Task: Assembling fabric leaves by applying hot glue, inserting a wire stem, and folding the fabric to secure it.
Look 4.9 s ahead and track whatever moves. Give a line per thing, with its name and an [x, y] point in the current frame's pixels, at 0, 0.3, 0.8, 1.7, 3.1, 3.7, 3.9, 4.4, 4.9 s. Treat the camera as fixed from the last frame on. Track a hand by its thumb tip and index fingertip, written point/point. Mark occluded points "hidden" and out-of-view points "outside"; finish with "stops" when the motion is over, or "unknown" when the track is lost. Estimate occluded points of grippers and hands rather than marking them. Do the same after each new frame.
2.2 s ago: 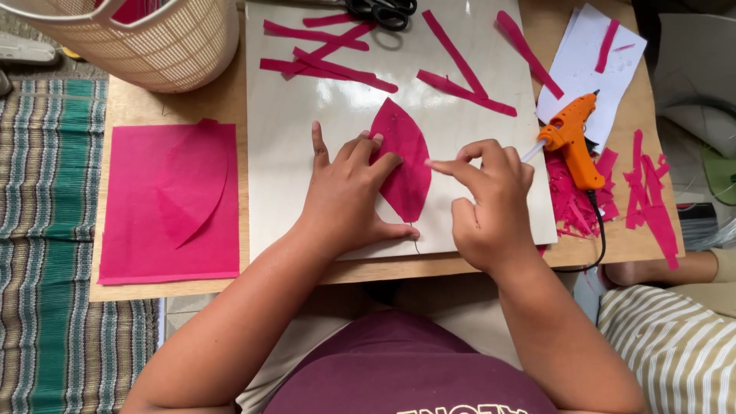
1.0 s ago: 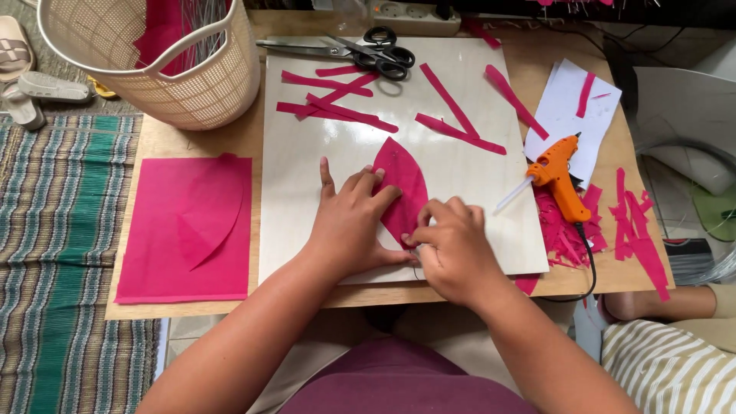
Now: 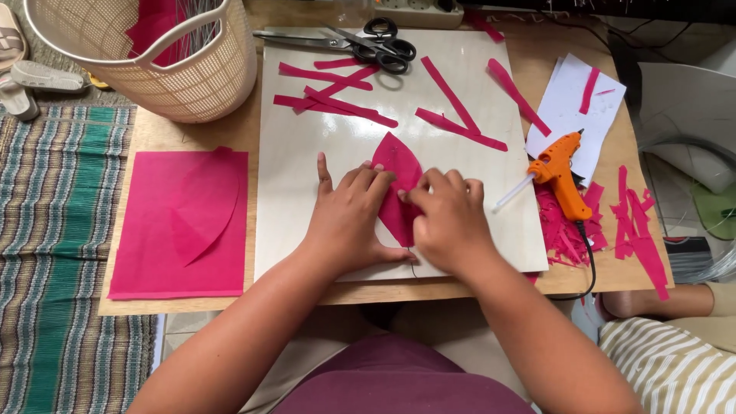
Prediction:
pink fabric leaf with wire stem: [398, 186] [398, 187] [402, 187] [404, 186] [434, 209] [443, 273] [438, 255] [431, 221] outside
left hand: [410, 256]/[392, 182] [412, 259]/[394, 183] [415, 259]/[399, 195] [415, 259]/[391, 190] [358, 235]/[377, 174] [365, 220]/[390, 201] [386, 253]/[405, 254] [397, 233]/[364, 243] [387, 197]/[387, 195]
right hand: [429, 223]/[410, 208] [434, 218]/[411, 204] [448, 180]/[452, 175] [432, 252]/[425, 241] [473, 280]/[466, 275] [558, 222]/[559, 229] [536, 206]/[535, 219] [522, 197]/[524, 210] [630, 82]/[634, 79]

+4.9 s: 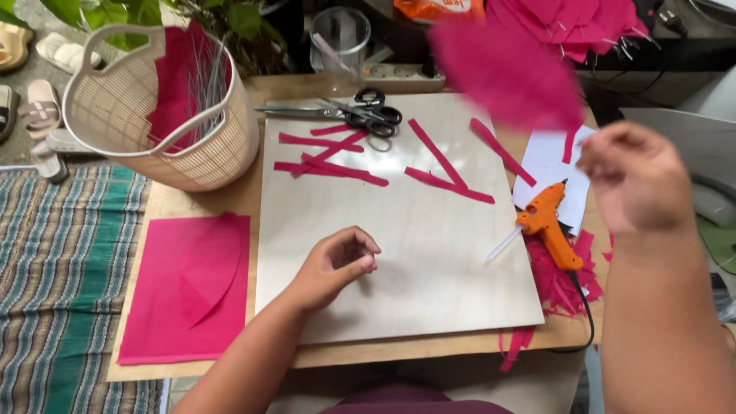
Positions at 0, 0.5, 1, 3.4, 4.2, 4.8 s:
pink fabric leaf with wire stem: [508, 71] outside hidden hidden hidden hidden
pink fabric leaf cutout: hidden hidden hidden [206, 61] [360, 255] [361, 271]
left hand: [374, 259]/[375, 255] [380, 263]/[380, 262] [392, 279]/[391, 268] [144, 49]/[127, 49] [351, 293]/[363, 274] [323, 279]/[331, 254]
right hand: [593, 145]/[596, 143] [573, 0]/[593, 32] [478, 237]/[459, 226] [508, 305]/[490, 302] [487, 308]/[472, 306] [389, 311]/[380, 290]

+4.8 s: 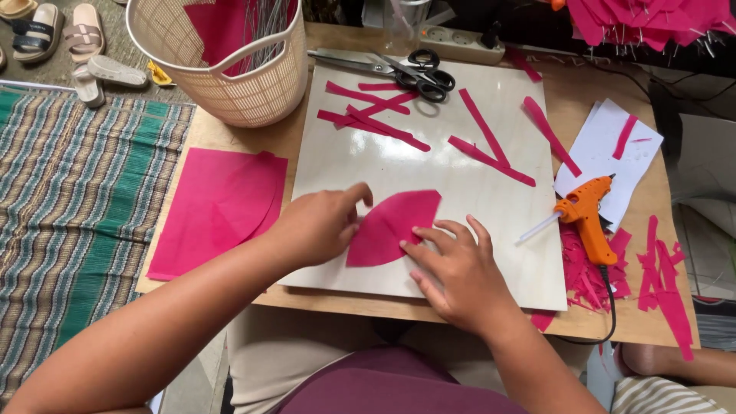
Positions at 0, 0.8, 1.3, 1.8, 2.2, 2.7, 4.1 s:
pink fabric leaf cutout: [392, 228] [416, 217] [416, 219] [417, 221] [417, 220] [416, 220] [424, 226]
left hand: [355, 229]/[365, 206] [231, 34]/[247, 34] [205, 22]/[225, 25] [201, 19]/[220, 20] [193, 21]/[216, 23] [200, 6]/[219, 10] [377, 136]/[397, 144]
right hand: [413, 271]/[407, 250] [410, 269]/[413, 236] [410, 270]/[413, 239] [411, 271]/[414, 240] [410, 271]/[413, 239] [409, 272]/[413, 239] [462, 253]/[460, 230]

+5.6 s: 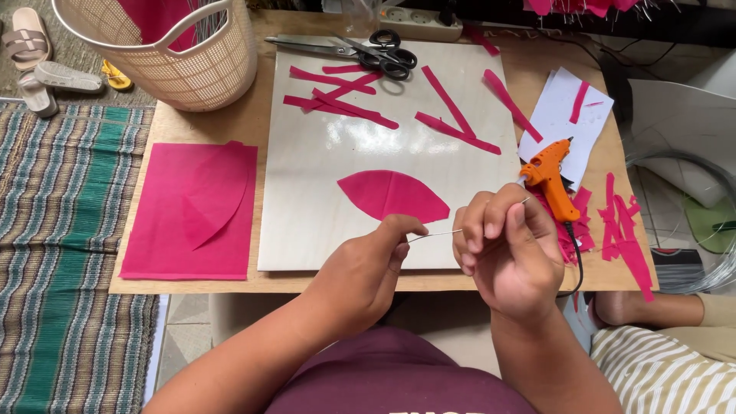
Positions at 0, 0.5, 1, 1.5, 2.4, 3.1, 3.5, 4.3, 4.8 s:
thin metal wire: [446, 233] [447, 238] [449, 240] [451, 239] [462, 241] [478, 235] [489, 229] [492, 230] [494, 220]
left hand: [397, 249]/[420, 235] [400, 250]/[415, 255] [387, 262]/[420, 245] [402, 262]/[424, 242] [404, 267]/[437, 250] [381, 282]/[420, 263] [376, 274]/[406, 263] [378, 265]/[384, 269] [371, 258]/[382, 257]
right hand: [519, 205]/[493, 237] [527, 207]/[501, 241] [517, 206]/[501, 239] [521, 207]/[504, 237] [541, 217]/[519, 244] [563, 198]/[540, 231] [574, 193]/[553, 228] [606, 192]/[577, 223] [597, 187]/[566, 216]

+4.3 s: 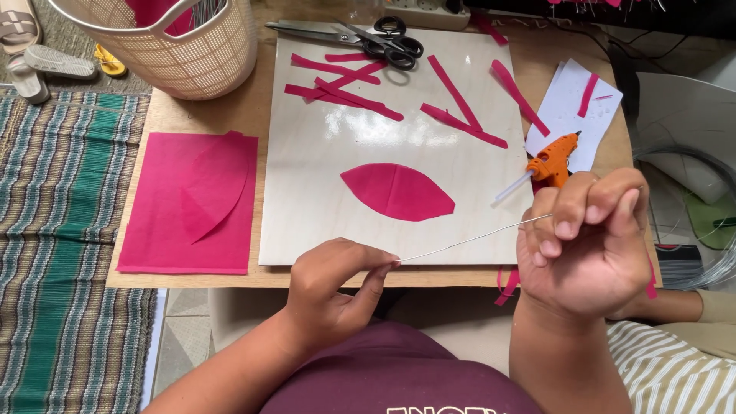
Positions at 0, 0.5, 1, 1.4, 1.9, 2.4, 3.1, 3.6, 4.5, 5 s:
pink fabric leaf cutout: [398, 191] [398, 191] [398, 191] [398, 191] [398, 191] [398, 191] [403, 185] [403, 182] stops
thin metal wire: [506, 228] [508, 218] [503, 214] [502, 215] [493, 219] [437, 207] [424, 199] [421, 198] stops
left hand: [385, 262]/[392, 266] [378, 254]/[390, 253] [367, 230]/[376, 231] [380, 232]/[383, 235] [378, 231]/[381, 235] [364, 185]/[369, 178] [382, 235]/[385, 212] [393, 229]/[395, 196] [397, 223]/[401, 186] [396, 223]/[401, 187]
right hand: [628, 190]/[595, 222] [618, 185]/[584, 214] [609, 191]/[576, 214] [605, 193]/[571, 214] [593, 195]/[559, 212] [487, 217]/[487, 216] [471, 214]/[470, 214] [467, 216]/[462, 217] [453, 235]/[451, 223] [443, 242]/[438, 226]

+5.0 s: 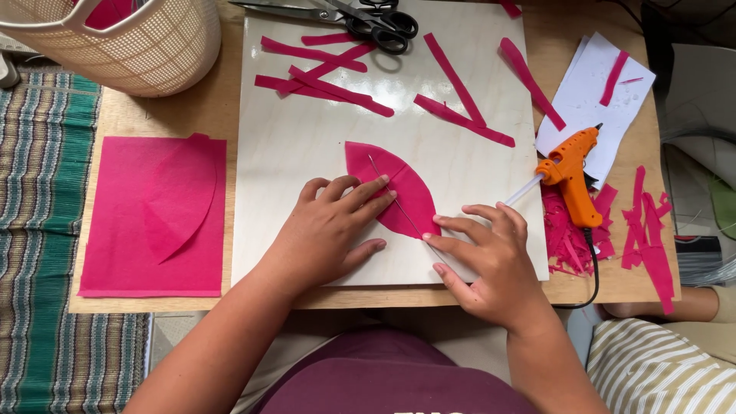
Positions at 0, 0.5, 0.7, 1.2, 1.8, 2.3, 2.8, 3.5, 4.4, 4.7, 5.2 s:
thin metal wire: [407, 214] [405, 220] [405, 219] [405, 219] [401, 224] [400, 224] [400, 224] [398, 222] [394, 221] [398, 221] [400, 222]
right hand: [436, 263]/[430, 244] [434, 269]/[425, 253] [441, 269]/[427, 253] [447, 266]/[431, 252] [433, 279]/[418, 264] stops

